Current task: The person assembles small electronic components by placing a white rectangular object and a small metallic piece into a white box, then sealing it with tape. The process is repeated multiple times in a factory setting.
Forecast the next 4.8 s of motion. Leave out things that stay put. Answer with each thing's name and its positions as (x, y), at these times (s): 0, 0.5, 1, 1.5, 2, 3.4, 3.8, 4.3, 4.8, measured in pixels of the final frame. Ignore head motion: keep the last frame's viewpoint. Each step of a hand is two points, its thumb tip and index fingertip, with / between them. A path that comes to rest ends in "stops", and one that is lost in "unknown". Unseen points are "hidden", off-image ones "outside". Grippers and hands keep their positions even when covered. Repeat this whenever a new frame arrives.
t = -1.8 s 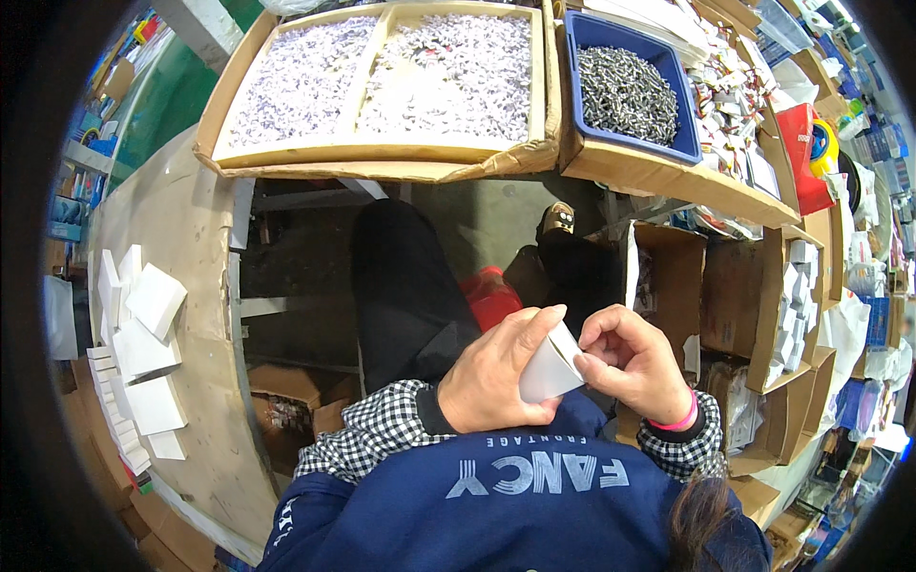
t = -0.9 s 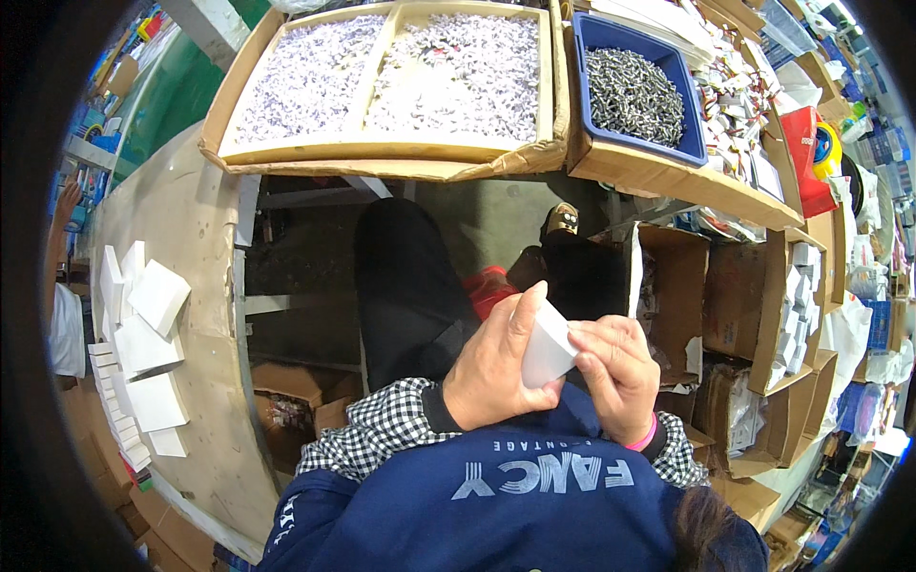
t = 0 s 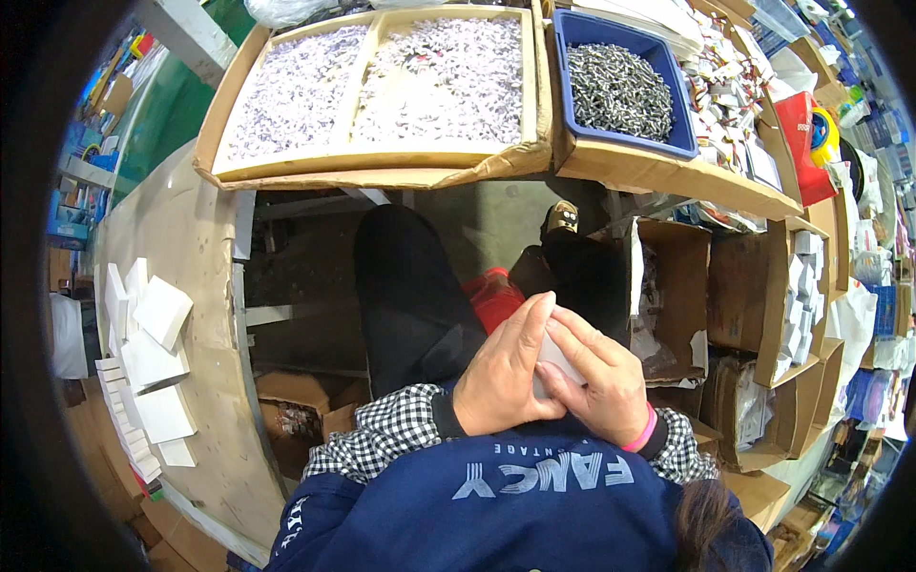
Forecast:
small white cardboard box: (552, 360) (540, 340) (553, 339) (542, 335) (530, 328) (532, 326) (537, 316) (527, 306) (526, 305)
piece of clear tape: hidden hidden hidden hidden hidden (805, 197) (636, 262) (542, 309) (539, 301)
left hand: (559, 388)/(551, 293) (553, 373)/(525, 275) (540, 344)/(539, 293) (504, 312)/(512, 298) (515, 314)/(510, 286) (523, 318)/(511, 273) (535, 320)/(524, 279) (527, 329)/(515, 287) (523, 329)/(513, 288)
right hand: (548, 367)/(551, 321) (553, 362)/(561, 325) (581, 332)/(579, 305) (568, 314)/(562, 296) (829, 184)/(820, 180) (813, 208)/(808, 203) (654, 264)/(637, 241) (556, 302)/(565, 258) (548, 300)/(561, 266)

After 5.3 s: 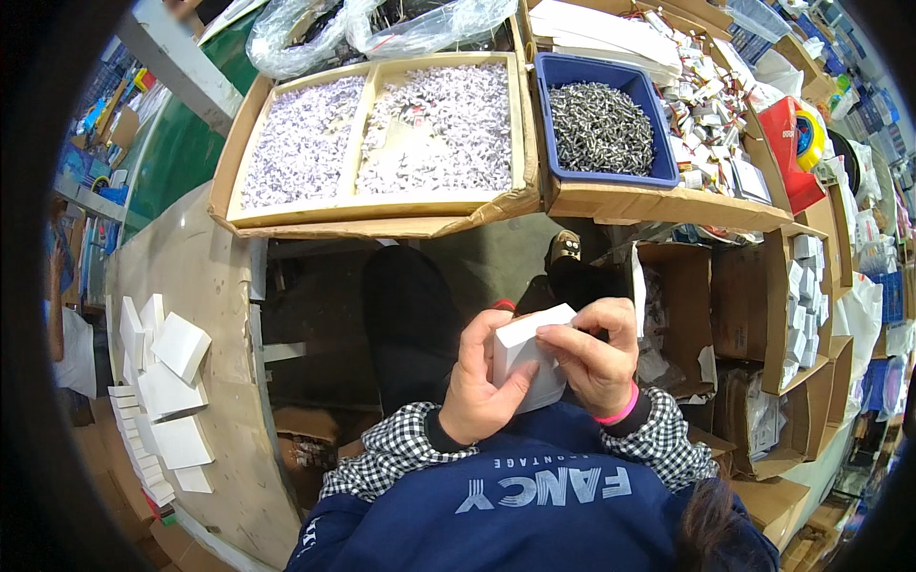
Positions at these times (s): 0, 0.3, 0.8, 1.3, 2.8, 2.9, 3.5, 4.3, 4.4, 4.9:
small white cardboard box: (532, 356) (528, 366) (575, 372) (524, 352) (538, 342) stops
folded printed paper leaflet: (751, 180) (751, 180) (751, 180) (751, 180) (740, 187) (740, 189) (738, 182) (740, 185) (741, 184) (751, 150)
left hand: (534, 372)/(508, 316) (531, 377)/(505, 310) (533, 400)/(550, 311) (498, 413)/(567, 334) (507, 343)/(564, 326) stops
right hand: (545, 341)/(551, 324) (545, 353)/(532, 328) (560, 322)/(530, 344) (625, 328)/(611, 348) (752, 205)/(746, 169) (751, 207)/(746, 170) (748, 195)/(741, 162) (745, 200)/(734, 164) (746, 198)/(737, 163) (757, 159)/(751, 149)

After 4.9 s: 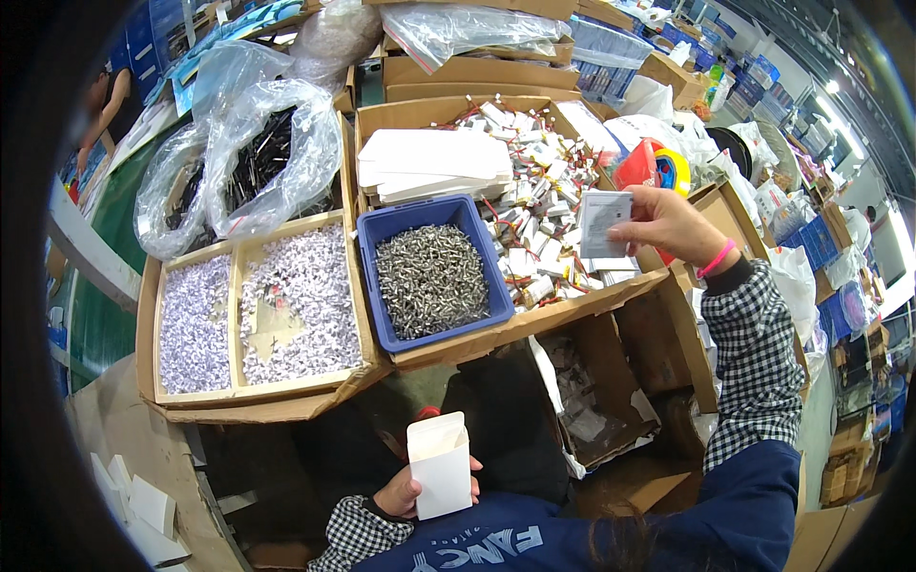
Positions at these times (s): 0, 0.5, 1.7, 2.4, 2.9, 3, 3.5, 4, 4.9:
small white cardboard box: (441, 468) (433, 467) (429, 490) (411, 484) (399, 481) (393, 480) (383, 467) (384, 462) (366, 472)
folded printed paper leaflet: (604, 225) (558, 255) (444, 466) hidden hidden hidden hidden hidden hidden
small black plastic parts: hidden hidden hidden hidden hidden hidden hidden (197, 141) (268, 393)
left hand: (410, 482)/(467, 447) (406, 499)/(460, 440) (411, 526)/(458, 468) (389, 527)/(445, 461) (355, 508)/(435, 455) (353, 507)/(431, 455) (339, 486)/(418, 445) (347, 479)/(417, 437) (324, 499)/(402, 445)
right hand: (611, 233)/(605, 222) (563, 275)/(567, 238) (443, 473)/(438, 460) (426, 477)/(403, 469) (305, 238)/(310, 232) (282, 188)/(286, 182) (306, 147)/(311, 142) (197, 146)/(204, 137) (281, 397)/(256, 378)

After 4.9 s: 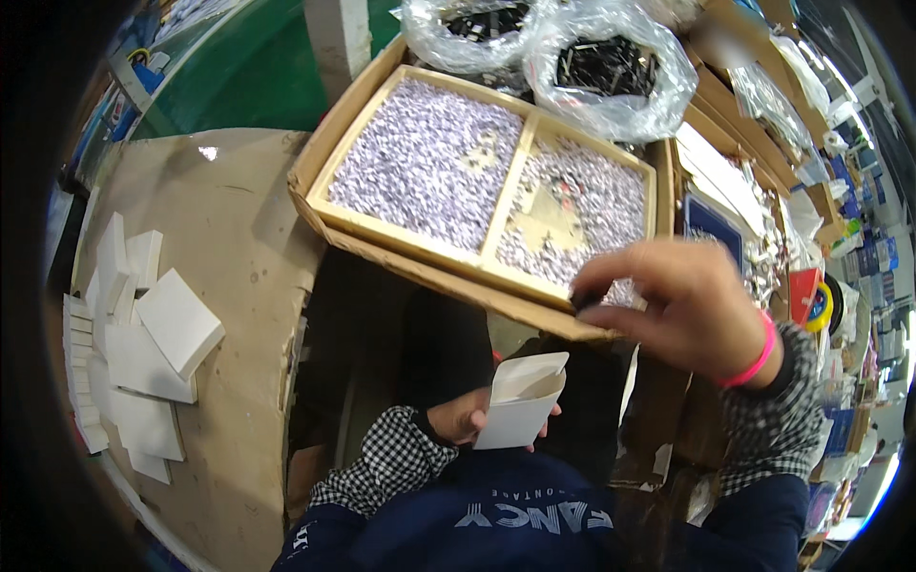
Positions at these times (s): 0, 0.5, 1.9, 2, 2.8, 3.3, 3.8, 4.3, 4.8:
small white cardboard box: (520, 403) (564, 444) (554, 425) (554, 425) (577, 411) (558, 414) (538, 404) (530, 395) (520, 390)
small black plastic parts: (584, 297) (634, 402) hidden hidden hidden hidden hidden hidden hidden
small metal pin: hidden hidden hidden (693, 266) (638, 371) hidden hidden hidden hidden
left hand: (473, 417)/(553, 390) (533, 463)/(590, 427) (516, 436)/(581, 398) (516, 434)/(581, 398) (545, 426)/(600, 395) (519, 426)/(584, 395) (494, 412)/(570, 391) (484, 404)/(562, 383) (472, 401)/(553, 371)
right hand: (593, 309)/(586, 276) (652, 404)/(637, 385) (699, 270)/(701, 260) (701, 270)/(702, 262) (655, 379)/(656, 368) (613, 244)/(613, 235) (574, 214)/(577, 213) (497, 150)/(494, 143) (540, 262)/(538, 254)

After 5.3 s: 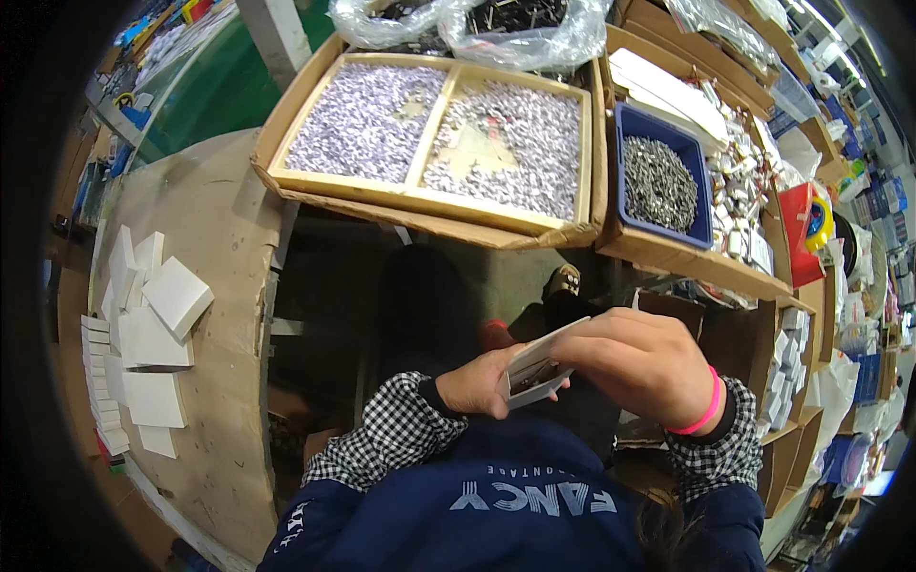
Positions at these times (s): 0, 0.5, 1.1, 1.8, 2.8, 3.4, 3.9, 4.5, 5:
small white cardboard box: (538, 370) (567, 419) (556, 465) (543, 445) (538, 414) (550, 424) (548, 431) (533, 426) (537, 422)
left hand: (499, 417)/(572, 344) (518, 485)/(599, 376) (500, 510)/(584, 433) (516, 477)/(568, 414) (530, 411)/(538, 385) (543, 419)/(558, 378) (540, 420)/(563, 406) (529, 421)/(543, 404) (527, 414)/(539, 401)
right hand: (591, 371)/(566, 349) (625, 427)/(641, 392) (565, 480)/(594, 455) (556, 456)/(571, 430) (566, 408)/(564, 384) (573, 420)/(571, 400) (571, 433)/(568, 410) (549, 429)/(554, 403) (550, 421)/(552, 401)

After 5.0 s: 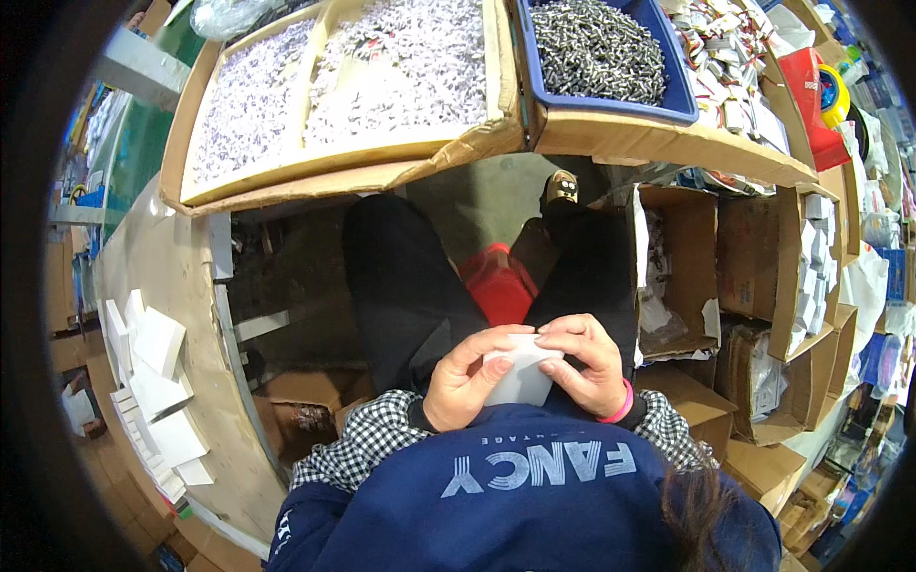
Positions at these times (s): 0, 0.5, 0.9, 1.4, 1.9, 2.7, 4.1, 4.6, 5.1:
small white cardboard box: (522, 370) (519, 365) (514, 352) (515, 351) (509, 350) (505, 352) (523, 351) (521, 366) (474, 306)
piece of clear tape: hidden hidden hidden (842, 139) (826, 157) (814, 181) (535, 344) hidden hidden
left hand: (508, 364)/(519, 346) (505, 353)/(501, 341) (501, 333)/(502, 319) (500, 331)/(500, 315) (492, 335)/(492, 314) (489, 332)/(487, 304) (522, 371)/(535, 335) (522, 350)/(520, 334) (400, 293)/(435, 278)
right hand: (540, 366)/(537, 343) (604, 328)/(599, 314) (840, 147)/(831, 146) (852, 145)/(842, 144) (833, 166)/(821, 159) (823, 194)/(816, 182) (542, 351)/(553, 304) (524, 368)/(538, 305) (512, 328)/(501, 304)

